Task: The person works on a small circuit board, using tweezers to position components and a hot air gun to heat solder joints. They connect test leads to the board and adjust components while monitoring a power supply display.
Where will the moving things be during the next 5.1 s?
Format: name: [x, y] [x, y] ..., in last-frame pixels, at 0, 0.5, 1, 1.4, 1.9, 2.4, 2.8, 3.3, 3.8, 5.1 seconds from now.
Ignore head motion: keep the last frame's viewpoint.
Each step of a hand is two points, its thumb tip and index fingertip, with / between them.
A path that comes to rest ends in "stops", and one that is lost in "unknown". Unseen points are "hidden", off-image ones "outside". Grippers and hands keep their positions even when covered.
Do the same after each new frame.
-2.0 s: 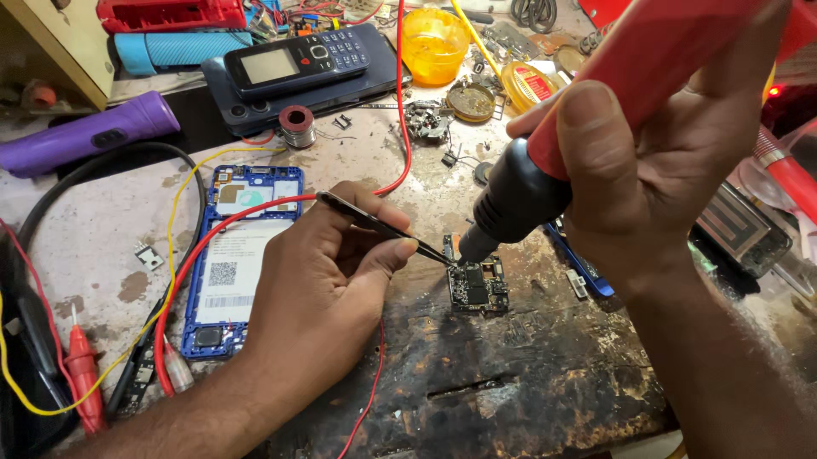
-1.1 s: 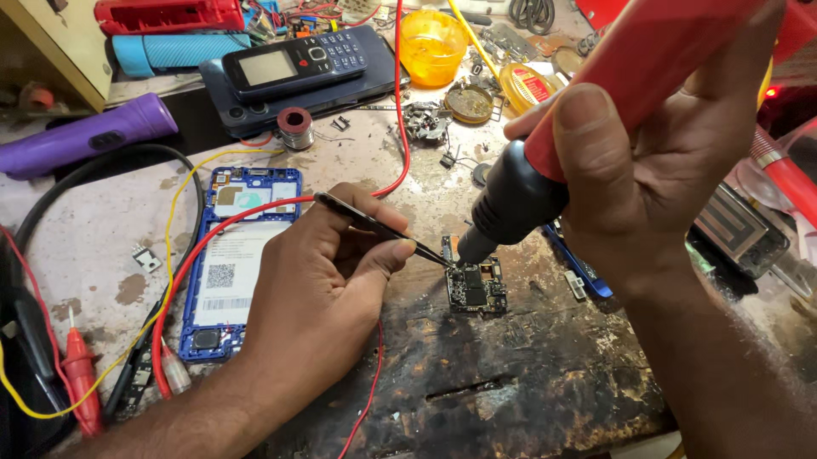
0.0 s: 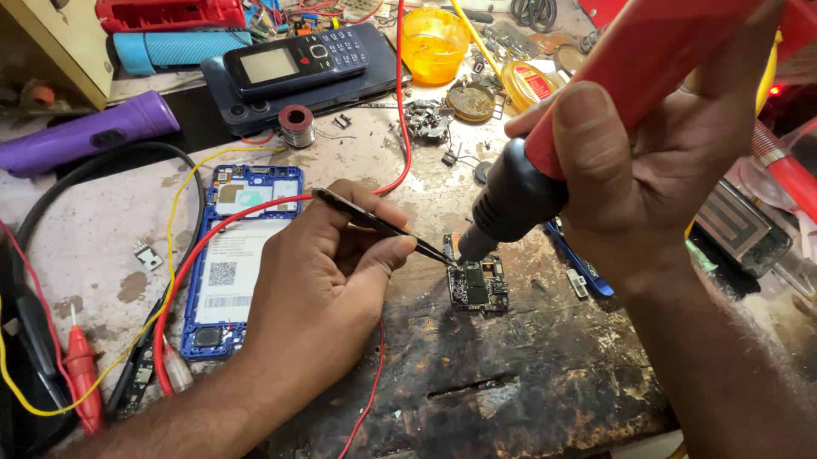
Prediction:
right hand: [583, 119]/outside [582, 122]/[737, 1] [581, 124]/[733, 5] stops

